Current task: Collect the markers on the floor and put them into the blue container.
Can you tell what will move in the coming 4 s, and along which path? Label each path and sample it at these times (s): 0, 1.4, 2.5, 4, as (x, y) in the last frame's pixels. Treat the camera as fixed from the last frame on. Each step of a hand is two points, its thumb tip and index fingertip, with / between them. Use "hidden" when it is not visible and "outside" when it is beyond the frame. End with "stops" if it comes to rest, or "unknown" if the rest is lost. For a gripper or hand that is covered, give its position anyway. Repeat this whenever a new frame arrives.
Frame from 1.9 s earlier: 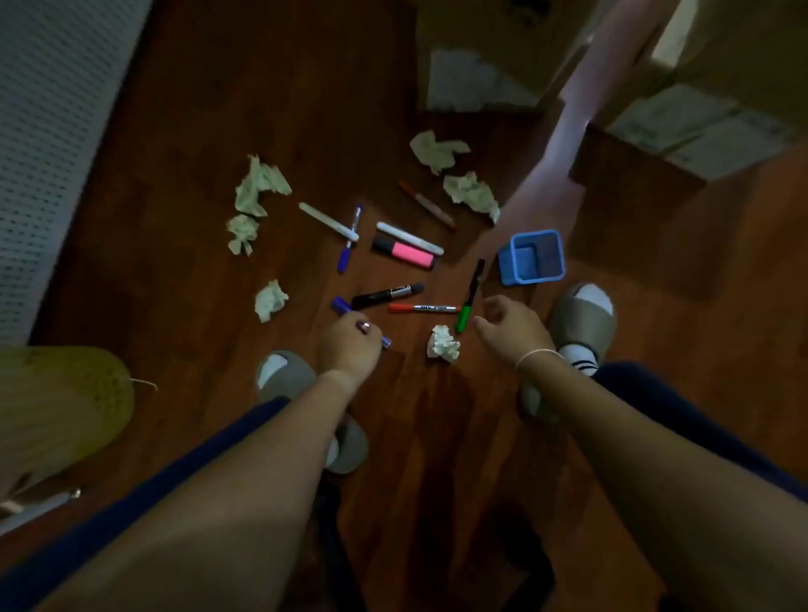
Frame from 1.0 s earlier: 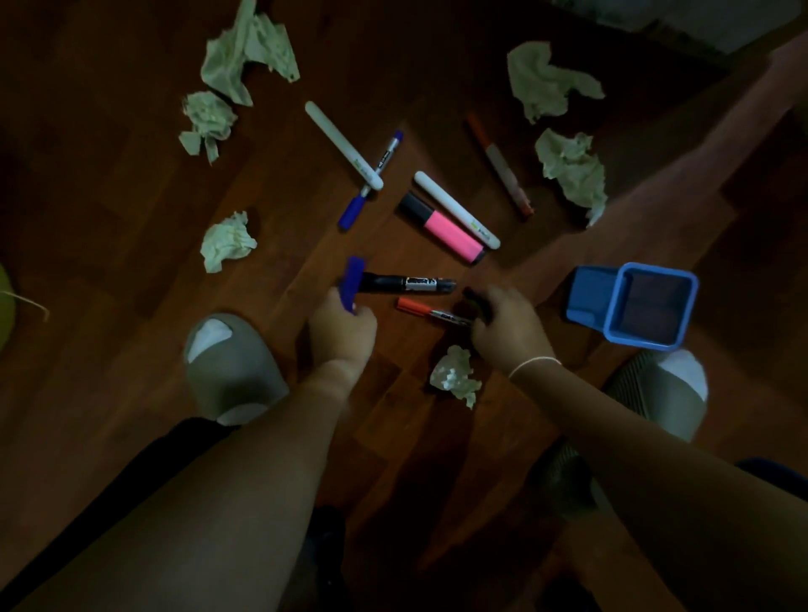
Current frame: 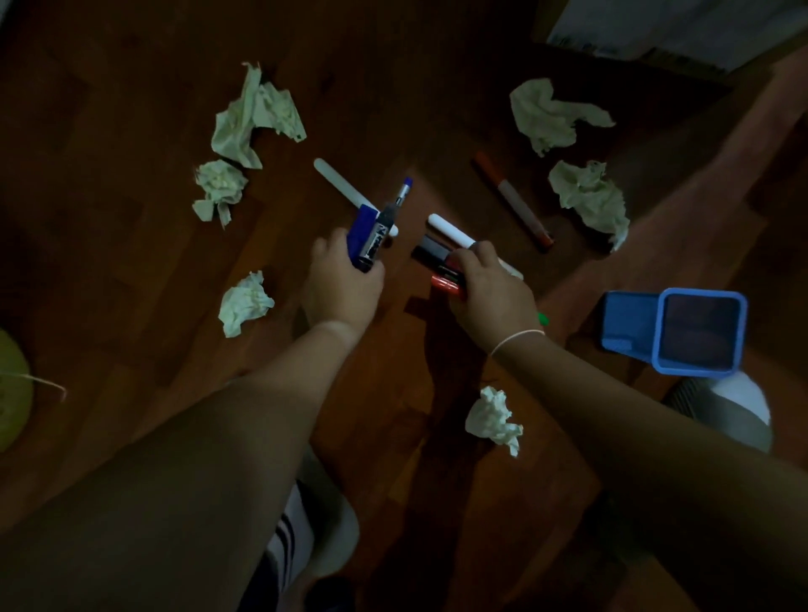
bunch of blue, black and white markers: (370, 237) (347, 193) (499, 227) outside
bunch of red, green and pink markers: (470, 280) (558, 340) (597, 281) (766, 403)
left hand: (378, 254)/(362, 240) (344, 226)/(327, 208) (495, 237)/(475, 228) (740, 367)/(702, 383)
right hand: (450, 285)/(453, 247) (522, 338)/(516, 316) (555, 301)/(560, 293) (720, 361)/(729, 390)

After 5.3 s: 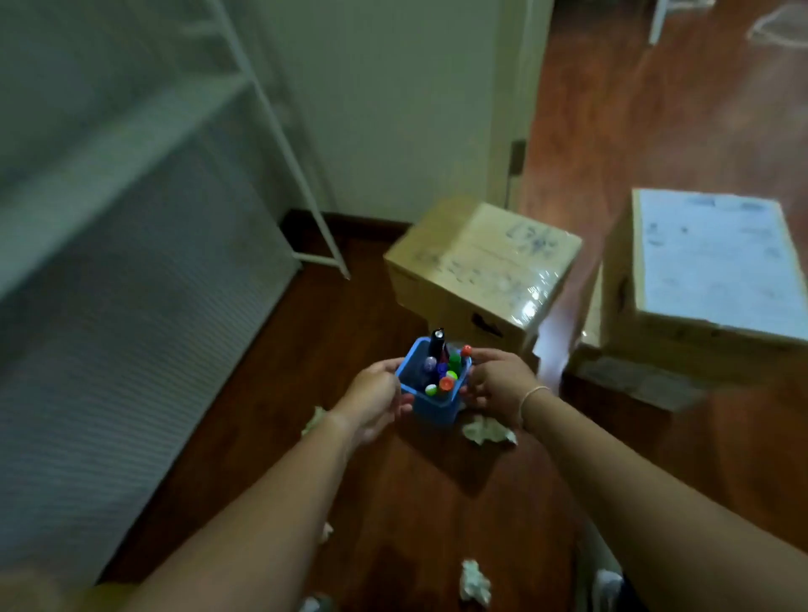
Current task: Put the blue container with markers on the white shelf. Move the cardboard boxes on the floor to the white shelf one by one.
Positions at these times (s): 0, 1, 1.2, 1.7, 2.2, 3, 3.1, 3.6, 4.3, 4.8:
bunch of red, green and pink markers: (452, 371) hidden hidden outside outside stops
blue plastic container: (434, 382) outside outside outside outside outside stops

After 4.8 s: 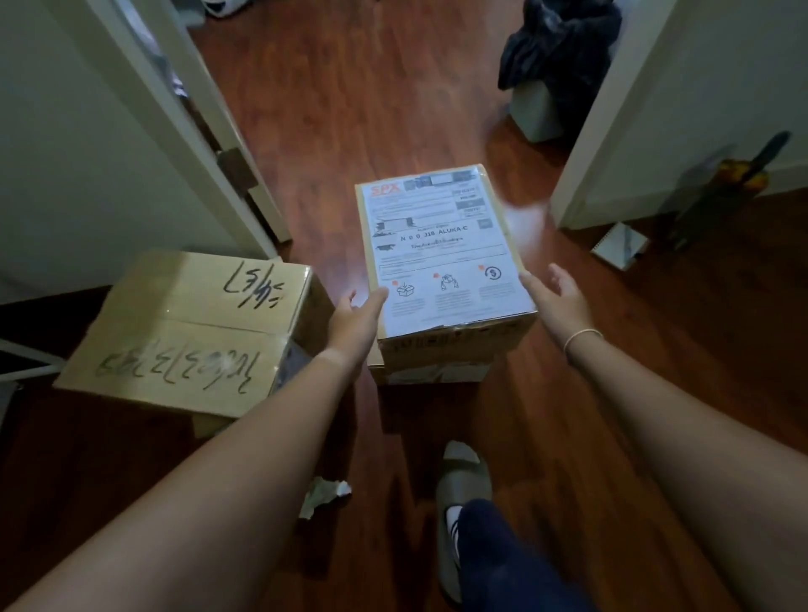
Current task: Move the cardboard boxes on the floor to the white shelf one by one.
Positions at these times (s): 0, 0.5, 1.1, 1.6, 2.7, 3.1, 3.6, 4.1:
cardboard box with large white SPX label: (443, 265) (442, 258) (400, 207) hidden hidden hidden hidden hidden
left hand: (383, 287)/(354, 286) (401, 271)/(384, 275) (314, 226)/(305, 212) unknown
right hand: (518, 272)/(547, 262) (487, 259)/(491, 259) (474, 197)/(469, 199) unknown

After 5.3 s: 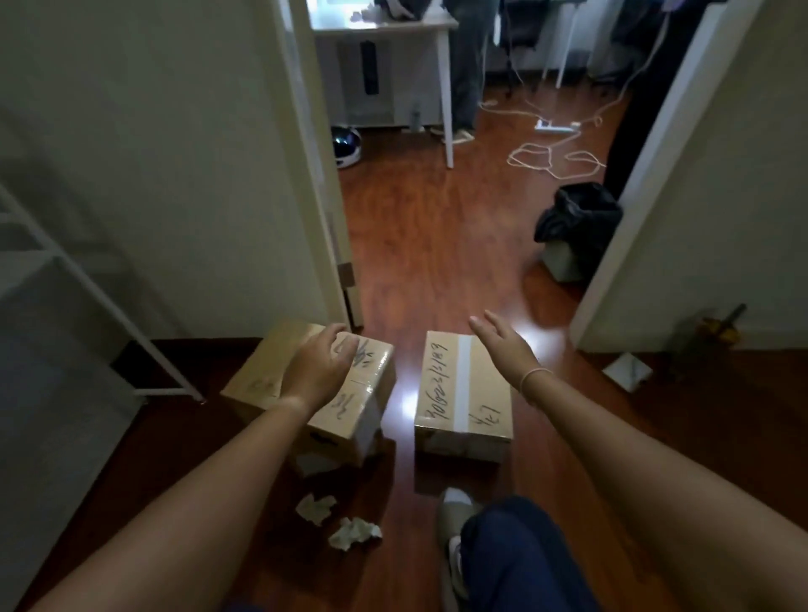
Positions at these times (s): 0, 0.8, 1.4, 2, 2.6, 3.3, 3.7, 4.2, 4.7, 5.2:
cardboard box with white tape and handwriting: (463, 394) (463, 394) (467, 365) (492, 201) hidden hidden hidden hidden hidden hidden
left hand: (354, 336)/(348, 326) (440, 364)/(417, 362) (445, 367)/(437, 368) (429, 205)/(400, 193) unknown
right hand: (472, 317)/(482, 309) (502, 377)/(519, 378) (493, 378)/(501, 383) (536, 221)/(533, 226) unknown

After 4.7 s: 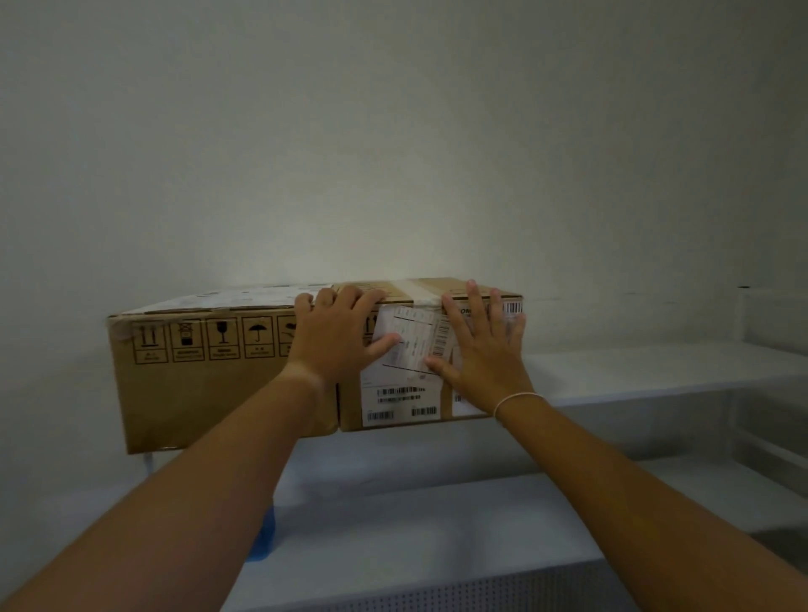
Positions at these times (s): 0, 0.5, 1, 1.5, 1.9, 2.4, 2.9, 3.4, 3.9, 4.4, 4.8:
cardboard box with clear tape and handwriting: outside outside outside outside outside outside outside outside outside (783, 408) (723, 393)
left hand: (397, 336)/(373, 301) (437, 326)/(417, 277) (807, 437)/(736, 364) outside outside outside outside outside outside/(795, 450) (607, 307)/(610, 298) (593, 273)/(603, 292)
right hand: (425, 356)/(447, 293) (468, 376)/(481, 304) outside outside outside outside outside outside outside outside outside

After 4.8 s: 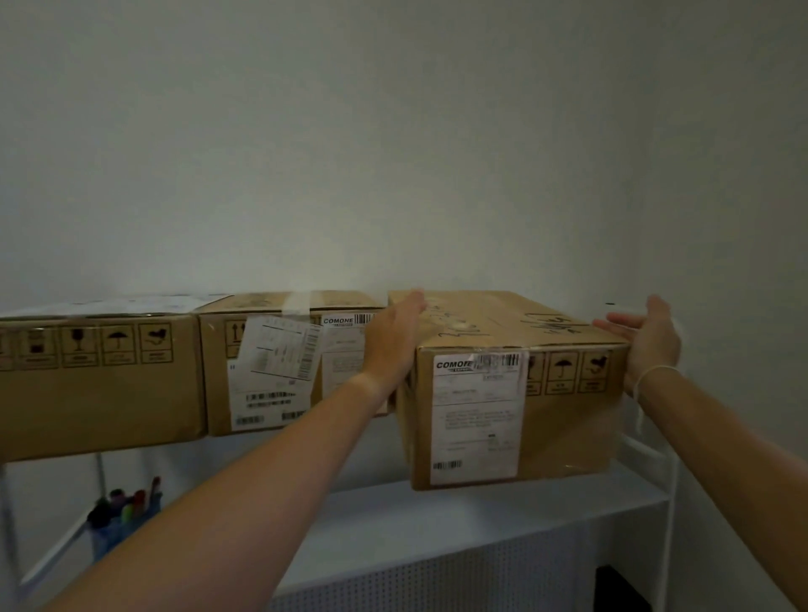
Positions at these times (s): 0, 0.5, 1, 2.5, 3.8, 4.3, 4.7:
cardboard box with clear tape and handwriting: (511, 389) (481, 373) (465, 359) (484, 358) stops
left hand: (424, 290)/(437, 306) (470, 362)/(478, 316) (412, 333)/(394, 286) outside/(683, 596) outside outside outside
right hand: (648, 297)/(604, 319) (575, 287)/(579, 279) (439, 372)/(477, 307) outside outside outside outside

